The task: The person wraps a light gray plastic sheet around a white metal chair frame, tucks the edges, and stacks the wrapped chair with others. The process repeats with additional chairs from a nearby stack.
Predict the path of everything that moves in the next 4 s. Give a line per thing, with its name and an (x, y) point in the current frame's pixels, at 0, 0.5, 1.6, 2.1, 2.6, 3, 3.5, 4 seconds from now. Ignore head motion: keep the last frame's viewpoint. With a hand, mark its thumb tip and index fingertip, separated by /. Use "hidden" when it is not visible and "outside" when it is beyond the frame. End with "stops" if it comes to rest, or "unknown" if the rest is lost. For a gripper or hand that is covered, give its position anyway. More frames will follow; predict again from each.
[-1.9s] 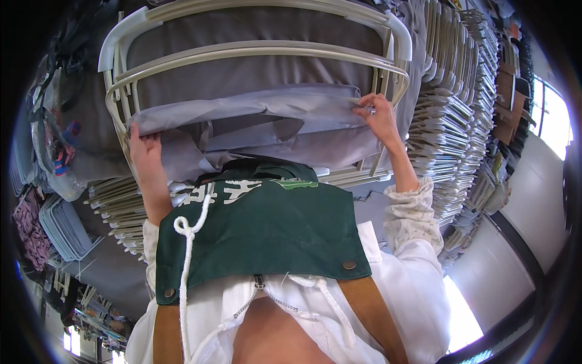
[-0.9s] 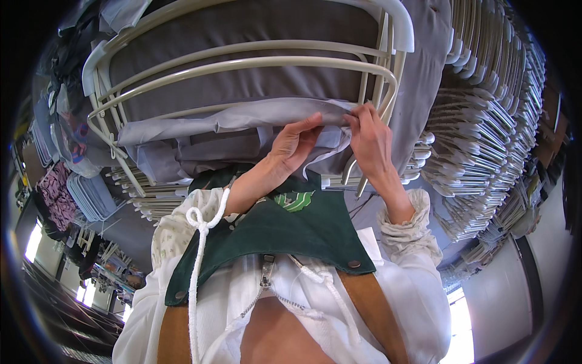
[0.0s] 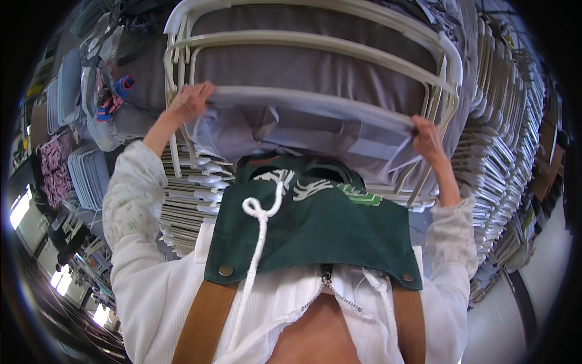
white metal tube frame: (314, 53) (306, 62) (312, 51) (307, 48) (322, 57) (332, 55) (351, 62) (349, 62)
light gray fabric cover: (300, 126) (297, 129) (296, 99) (307, 89) (313, 100) (328, 100) (347, 106) (350, 108)
left hand: (208, 97)/(214, 87) (225, 162)/(231, 153) (221, 54)/(219, 53) (282, 34)/(284, 28) (320, 59)/(310, 63) (310, 73)/(306, 68) (308, 75)/(305, 68) (303, 76)/(300, 69)
right hand: (417, 130)/(411, 118) (350, 197)/(345, 189) (324, 62)/(328, 59) (350, 43)/(347, 39) (355, 88)/(344, 76) (381, 82)/(377, 71) (434, 104)/(421, 94) (438, 95)/(438, 89)

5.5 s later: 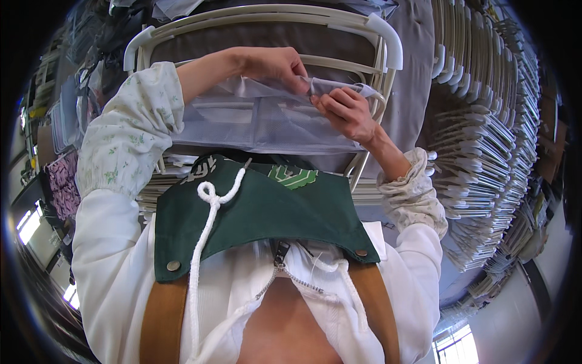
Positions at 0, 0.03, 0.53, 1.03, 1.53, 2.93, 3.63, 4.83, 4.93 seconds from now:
white metal tube frame: (264, 76) (264, 79) (290, 67) (299, 71) (290, 78) (238, 72) (226, 74) (147, 88) (151, 88)
light gray fabric cover: (264, 118) (264, 119) (280, 123) (310, 120) (296, 124) (232, 111) (199, 116) (143, 120) (149, 114)
left hand: (306, 92)/(295, 94) (304, 96)/(295, 95) (324, 107)/(333, 84) (366, 90)/(363, 80) (360, 114)/(350, 105) (168, 81)/(171, 82) (143, 100)/(138, 96) (138, 106)/(148, 104) (143, 104)/(151, 103)
right hand: (326, 111)/(317, 101) (327, 112)/(317, 102) (377, 98)/(369, 94) (391, 128)/(391, 124) (367, 116)/(367, 104) (339, 104)/(345, 99) (311, 93)/(315, 79) (150, 124)/(134, 123) (152, 129)/(141, 125)

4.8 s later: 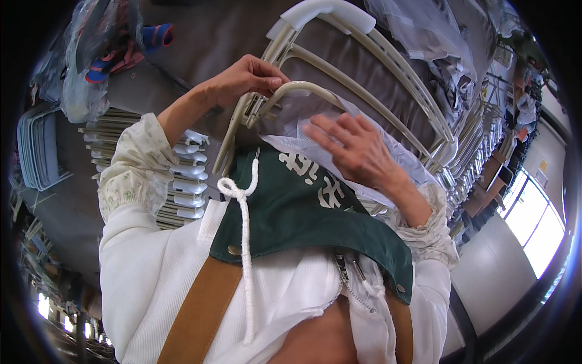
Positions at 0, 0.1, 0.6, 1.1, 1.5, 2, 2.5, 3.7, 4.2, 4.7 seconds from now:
white metal tube frame: (346, 91) (352, 82) (290, 42) (300, 70) (323, 113) (299, 147) (288, 162) (409, 156) (384, 140) (242, 296)
light gray fabric cover: (350, 146) (358, 118) (298, 80) (318, 117) (327, 152) (309, 189) (314, 174) (395, 179) (368, 173) (245, 301)
left hand: (283, 82)/(290, 85) (289, 83)/(294, 87) (268, 103)/(279, 98) (272, 108)/(282, 105) (273, 111)/(278, 107) (277, 111)/(282, 108) (277, 124)/(286, 120) (349, 140)/(375, 101) (358, 118)/(358, 118) (240, 264)/(236, 265)
right hand: (340, 147)/(313, 126) (334, 151)/(313, 132) (335, 145)/(329, 138) (331, 138)/(322, 129) (332, 142)/(305, 130) (320, 135)/(316, 128) (311, 131)/(306, 126) (431, 140)/(450, 134) (436, 132)/(438, 111) (357, 249)/(344, 228)

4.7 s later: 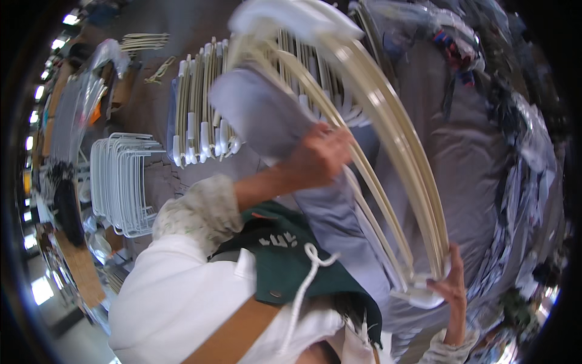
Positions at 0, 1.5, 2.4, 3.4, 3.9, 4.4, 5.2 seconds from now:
white metal tube frame: (350, 159) (266, 141) (275, 176) hidden hidden hidden hidden
light gray fabric cover: (309, 177) (262, 159) (275, 198) hidden hidden hidden hidden
white metal tube frame: hidden (305, 280) outside (447, 230) (450, 212) (451, 218) (451, 218)
light gray fabric cover: hidden hidden hidden (504, 247) (504, 247) (525, 213) (453, 236)
left hand: (334, 162)/(337, 155) (215, 169)/(216, 159) (289, 343)/(286, 339) (440, 216)/(440, 217) (469, 235)/(462, 235) (543, 200)/(545, 201) (453, 166)/(457, 168)
right hand: (426, 280)/(441, 244) (317, 293)/(314, 284) outside (468, 284)/(469, 280) (481, 249)/(482, 246) (512, 241)/(519, 250) (426, 289)/(431, 290)

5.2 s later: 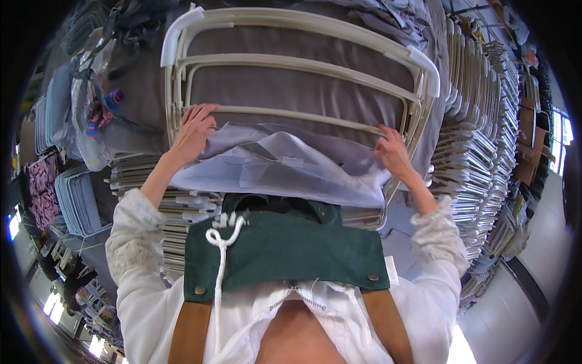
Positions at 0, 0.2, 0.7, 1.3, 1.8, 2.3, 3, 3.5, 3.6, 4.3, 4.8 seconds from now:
white metal tube frame: (296, 82) (296, 82) (296, 82) (298, 72) (301, 72) (303, 73) (274, 75) (241, 70) (240, 69) (291, 67) (331, 83)
light gray fabric cover: (282, 164) (282, 166) (282, 164) (283, 147) (290, 133) (294, 117) (247, 136) (224, 133) (222, 127) (274, 121) (324, 146)
left hand: (208, 128)/(209, 122) (213, 122)/(213, 117) (212, 112)/(211, 108) (204, 93)/(198, 90) (204, 81)/(197, 85) (314, 122)/(309, 116) (311, 127)/(310, 120) (210, 112)/(216, 109) (205, 115)/(210, 109) (215, 111)/(218, 107) (209, 102)/(203, 94)
right hand: (379, 148)/(383, 144) (376, 145)/(378, 141) (363, 150)/(363, 147) (326, 120)/(328, 103) (320, 106)/(327, 108) (332, 118)/(329, 112) (231, 118)/(224, 112) (217, 106)/(223, 103) (229, 110)/(227, 106) (225, 111)/(235, 103) (367, 136)/(372, 132)

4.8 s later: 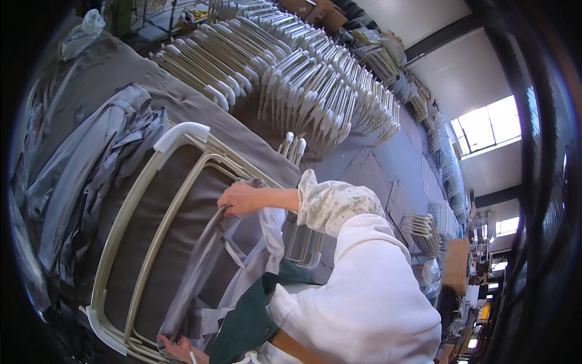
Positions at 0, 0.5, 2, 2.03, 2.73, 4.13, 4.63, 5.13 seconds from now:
white metal tube frame: (168, 241) (168, 241) (167, 219) (166, 218) (163, 213) (174, 226) (174, 234) (162, 255)
light gray fabric cover: (223, 268) (229, 263) (218, 258) (217, 257) (218, 254) (218, 264) (219, 267) (222, 279)
left hand: (161, 329)/(153, 327) (185, 289)/(170, 286) (224, 193)/(228, 184) (219, 193)/(224, 183) (220, 191)/(226, 180) (244, 189)/(239, 186) (229, 184)/(232, 184) (216, 263)/(194, 257)
right hand: (228, 220)/(226, 211) (235, 185)/(238, 178) (245, 168)/(237, 164) (244, 166)/(237, 163) (249, 164)/(245, 161) (244, 171)/(248, 169) (237, 173)/(236, 168) (246, 181)/(235, 182)

